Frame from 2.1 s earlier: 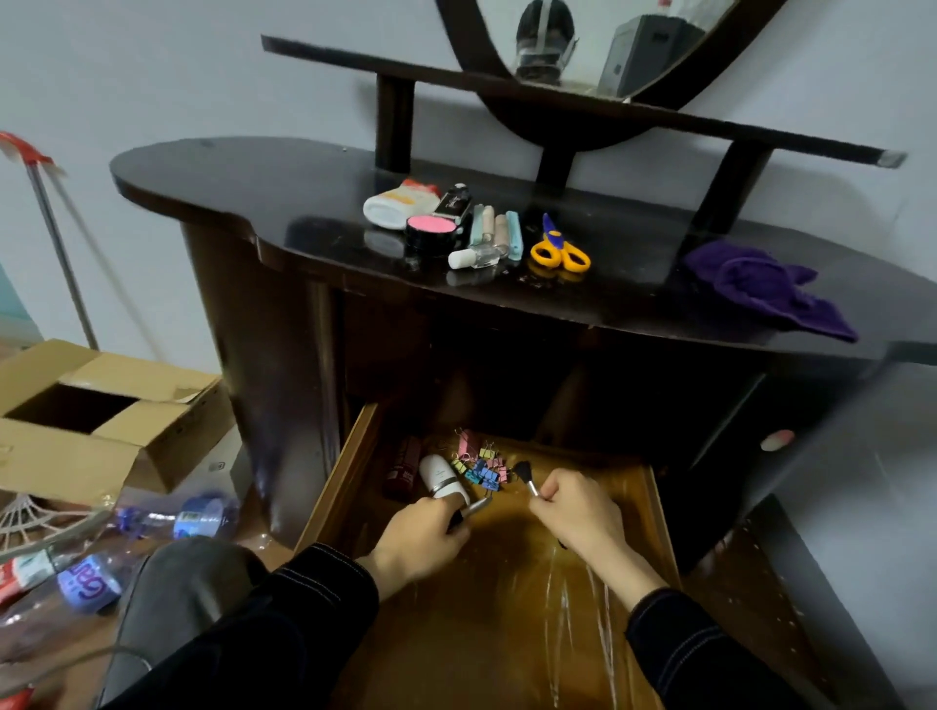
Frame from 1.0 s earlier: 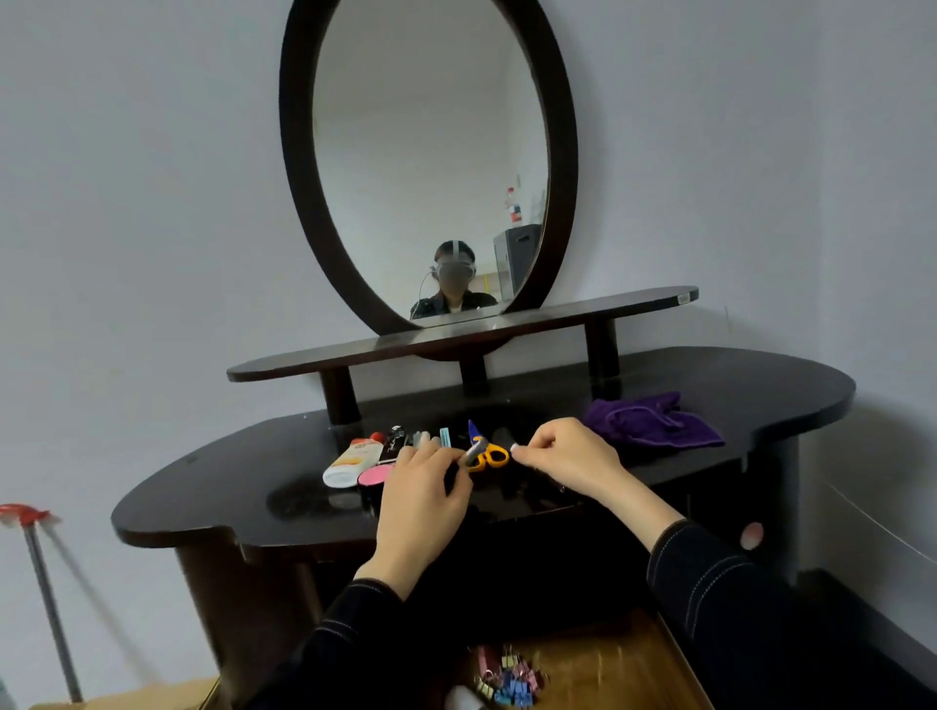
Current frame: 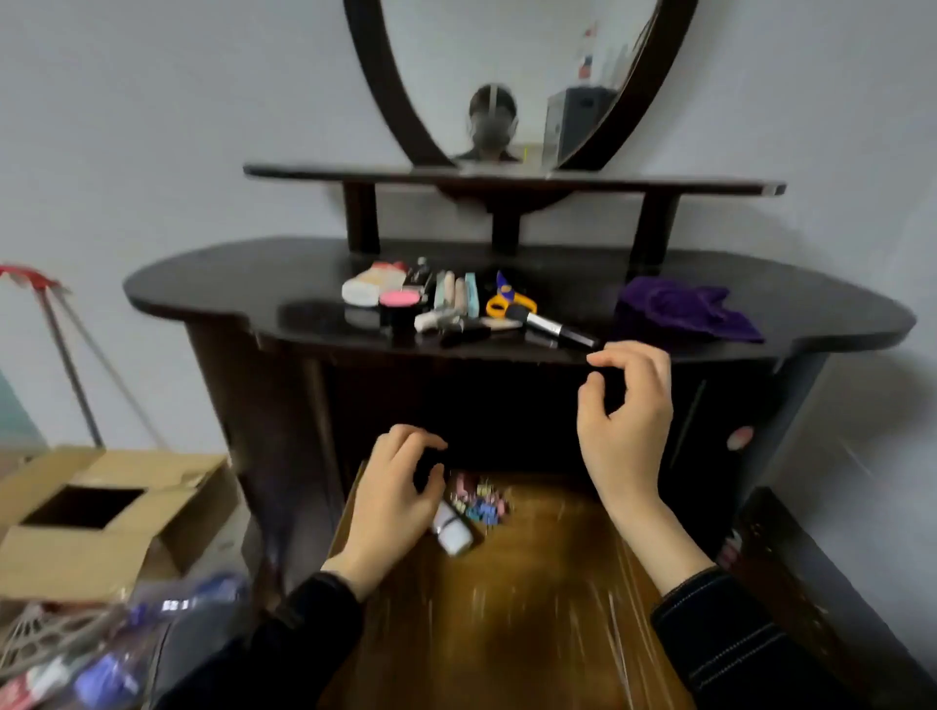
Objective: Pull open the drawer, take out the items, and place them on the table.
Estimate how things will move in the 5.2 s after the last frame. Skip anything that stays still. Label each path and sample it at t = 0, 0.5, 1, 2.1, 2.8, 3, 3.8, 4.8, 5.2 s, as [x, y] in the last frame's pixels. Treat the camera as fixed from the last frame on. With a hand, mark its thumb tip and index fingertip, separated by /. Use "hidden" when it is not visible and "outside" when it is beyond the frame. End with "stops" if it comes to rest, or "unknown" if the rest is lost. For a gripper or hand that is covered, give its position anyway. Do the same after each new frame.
bunch of small blue and pink binder clips: [483, 507] [483, 507] [476, 504] [436, 558] [440, 565] [432, 564] [436, 556] stops
left hand: [437, 467]/[442, 446] [440, 545]/[441, 543] [451, 534]/[449, 537] [439, 535]/[452, 540] [437, 534]/[451, 543] [437, 539]/[452, 547] [444, 533]/[454, 540] [424, 532]/[434, 529] [434, 530]/[448, 534]
right hand: [599, 371]/[594, 359] [502, 550]/[498, 535] [495, 535]/[482, 523] [486, 552]/[466, 531] [451, 538]/[447, 535] [500, 523]/[496, 512] [493, 542]/[484, 537] [486, 518]/[487, 506] [493, 547]/[487, 542]

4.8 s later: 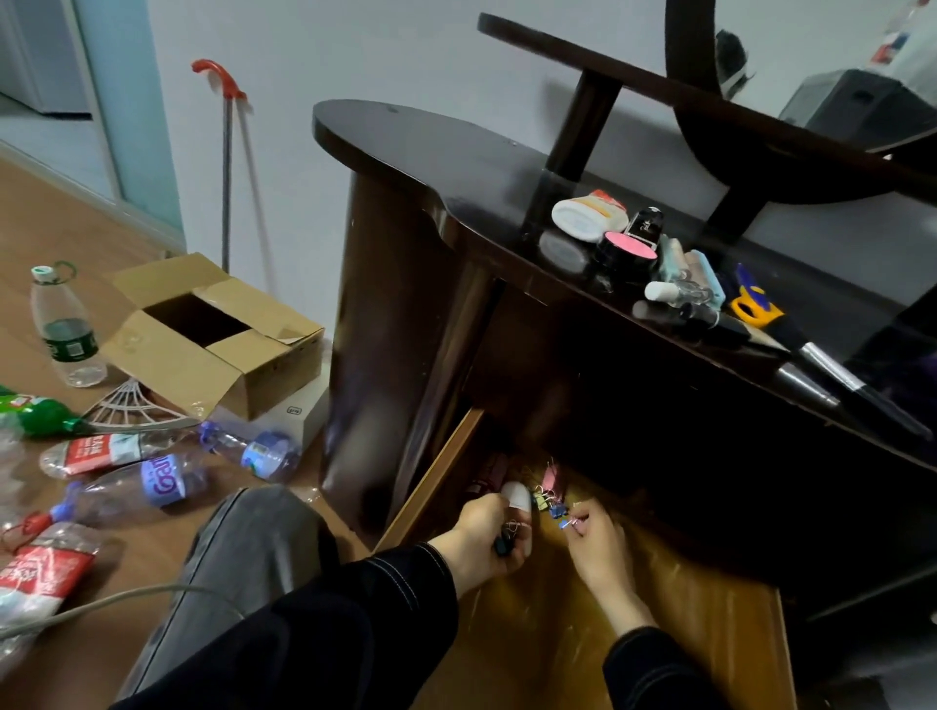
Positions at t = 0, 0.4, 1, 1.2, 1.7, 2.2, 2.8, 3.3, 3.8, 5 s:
bunch of small blue and pink binder clips: [507, 539] [510, 546] [518, 557] [516, 554] [526, 581] [514, 559] [519, 581] [524, 539] [514, 541] [510, 540]
left hand: [504, 515]/[521, 521] [516, 519]/[533, 533] [541, 554]/[539, 545] [543, 542]/[544, 549] [552, 545]/[559, 564] [533, 544]/[541, 561] [546, 513]/[546, 557] [540, 536]/[541, 539] [526, 536]/[528, 535] [525, 538]/[532, 534]
right hand: [566, 528]/[570, 515] [571, 570]/[567, 561] [582, 546]/[580, 528] [545, 556]/[548, 540] [530, 550]/[535, 539] [568, 566]/[570, 540] [531, 552]/[532, 542] [591, 545]/[590, 528] [553, 525]/[552, 518] [541, 509]/[535, 489]

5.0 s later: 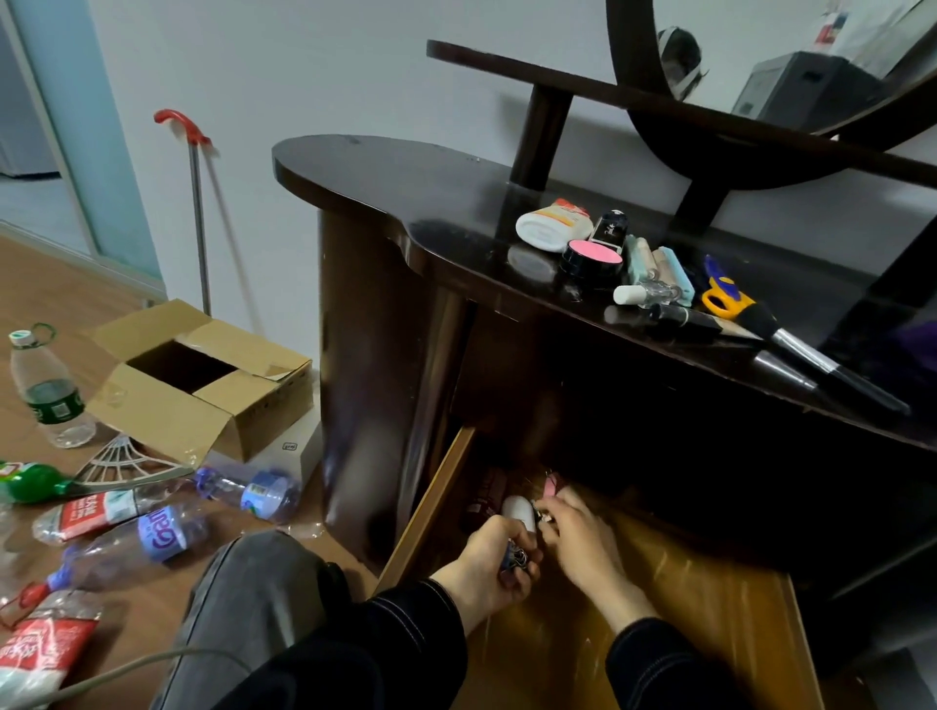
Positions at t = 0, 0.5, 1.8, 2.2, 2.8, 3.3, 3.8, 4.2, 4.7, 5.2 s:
bunch of small blue and pink binder clips: [515, 558] [518, 563] [533, 572] [486, 311] [494, 200] [497, 206] [500, 209] [495, 212] [507, 226] [482, 222]
bunch of small yellow and teal binder clips: [546, 517] [563, 539] [628, 596] [641, 360] [516, 265] [527, 264] [529, 260] [530, 256] [526, 251] [524, 251]
left hand: [530, 554]/[537, 549] [536, 561]/[538, 557] [555, 533]/[548, 553] [556, 289]/[527, 340] [514, 202]/[492, 212] [519, 206]/[504, 207] [533, 213]/[517, 208] [495, 176]/[512, 182] [497, 242]/[524, 205] [466, 405]/[490, 364]
right hand: [545, 520]/[538, 500] [553, 547]/[570, 526] [641, 589]/[638, 577] [648, 325]/[649, 325] [525, 234]/[515, 250] [529, 225]/[529, 246] [549, 218]/[544, 227] [562, 243]/[554, 243] [550, 239]/[550, 245] [635, 436]/[618, 428]

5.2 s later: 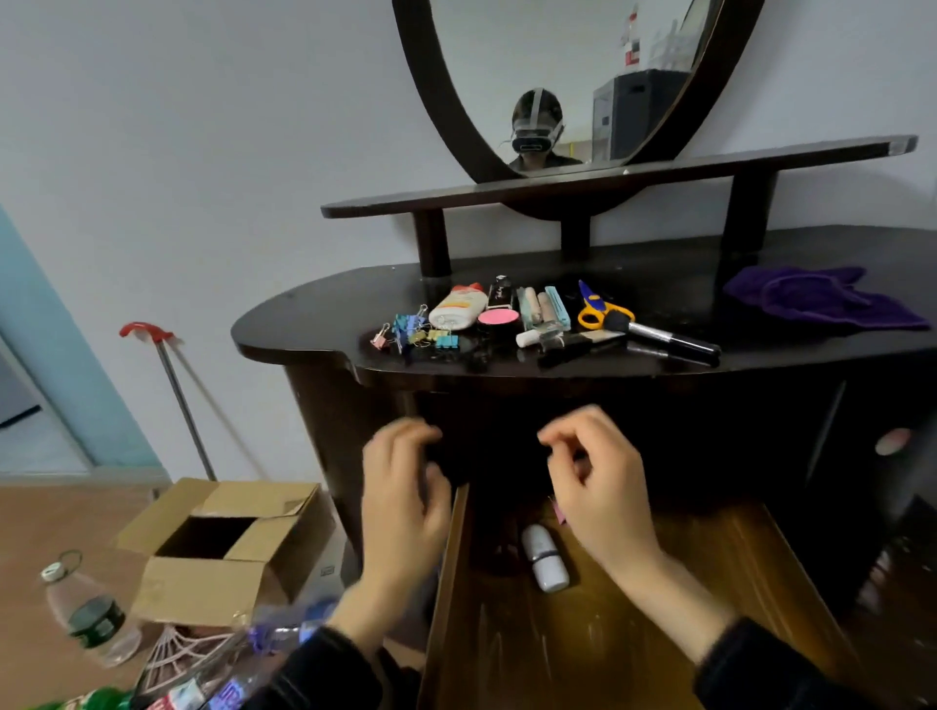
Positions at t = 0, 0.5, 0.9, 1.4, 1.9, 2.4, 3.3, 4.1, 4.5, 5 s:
dark red bottle: [510, 541] [518, 540] [524, 540] [547, 586] [579, 306] [641, 235] [639, 255] stops
white bottle with silver band: [545, 558] [545, 558] [555, 540] [670, 503] [720, 286] [713, 285] [685, 298] stops
large pink binder clip: [558, 511] [558, 511] [558, 511] [558, 511] [558, 511] [558, 511] [558, 511] [558, 511] [551, 517] [622, 605]
left hand: [433, 468]/[439, 431] [513, 548]/[508, 512] [531, 553]/[521, 548] [582, 579]/[570, 589] [597, 277]/[607, 282] [669, 218]/[647, 216] [595, 338]/[606, 325] [543, 620]/[540, 580] [546, 613]/[539, 587] [530, 578]/[544, 569]
right hand: [554, 441]/[540, 440] [558, 556]/[565, 531] [548, 559]/[557, 553] [669, 495]/[686, 513] [725, 286]/[720, 295] [724, 277]/[737, 278] [745, 271]/[724, 276] [576, 539]/[565, 503] [546, 527]/[545, 502] [617, 581]/[622, 591]

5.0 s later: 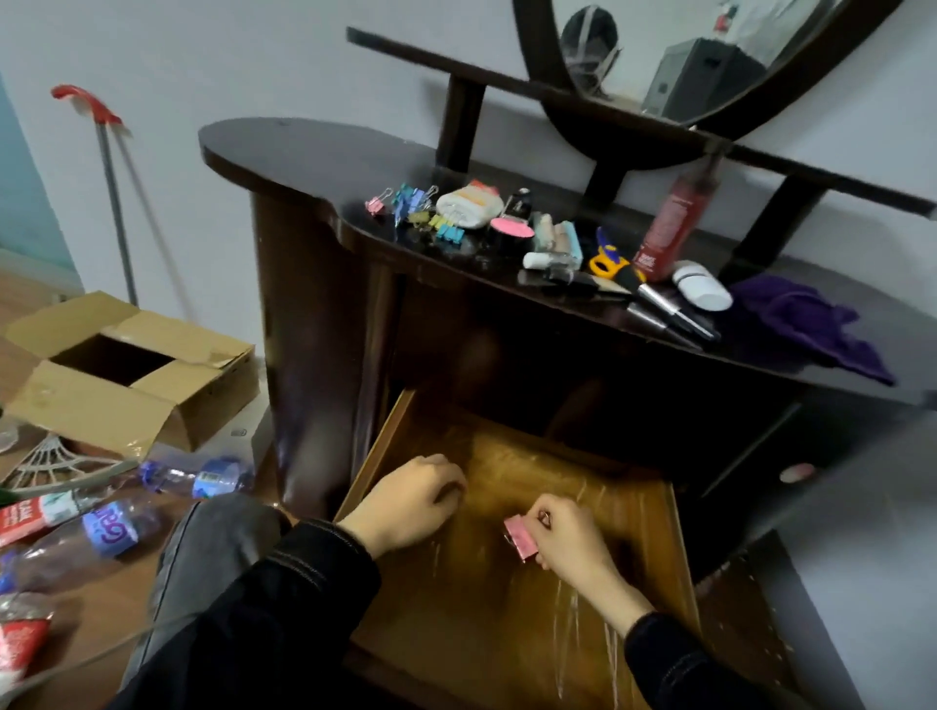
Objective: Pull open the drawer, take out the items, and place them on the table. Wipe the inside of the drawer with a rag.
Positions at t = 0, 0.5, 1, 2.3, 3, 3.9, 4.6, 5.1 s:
large pink binder clip: [521, 537] [660, 300] [721, 303] [720, 316] [720, 316] [720, 316] hidden hidden
purple rag: [805, 322] [805, 322] [805, 322] [834, 334] [523, 504] [496, 580] [471, 435] [466, 453]
left hand: [450, 491]/[464, 488] [530, 314]/[551, 269] [543, 348]/[548, 292] [564, 342]/[544, 297] [502, 473]/[549, 512] [472, 549]/[484, 494] [395, 446]/[393, 420] [391, 446]/[389, 422]
right hand: [524, 516]/[526, 526] [689, 286]/[680, 296] [750, 303]/[742, 307] [889, 310]/[885, 312] [533, 500]/[549, 474] [493, 550]/[475, 556] [458, 439]/[460, 422] [454, 453]/[451, 424]

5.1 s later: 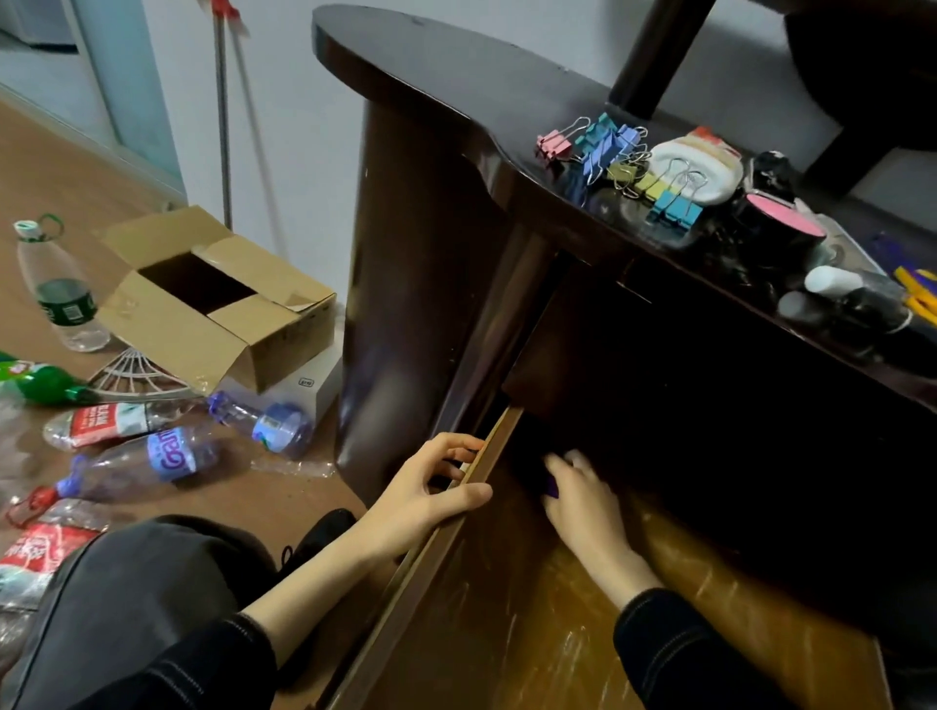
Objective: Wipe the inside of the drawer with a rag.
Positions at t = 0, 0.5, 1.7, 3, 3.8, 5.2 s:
purple rag: [553, 482] [545, 488] hidden [517, 474] [513, 511] [519, 508]
right hand: [546, 488]/[548, 449] [541, 496]/[546, 457] [534, 484]/[536, 454] [532, 488]/[534, 455] [531, 535]/[522, 500] [523, 524]/[536, 489]

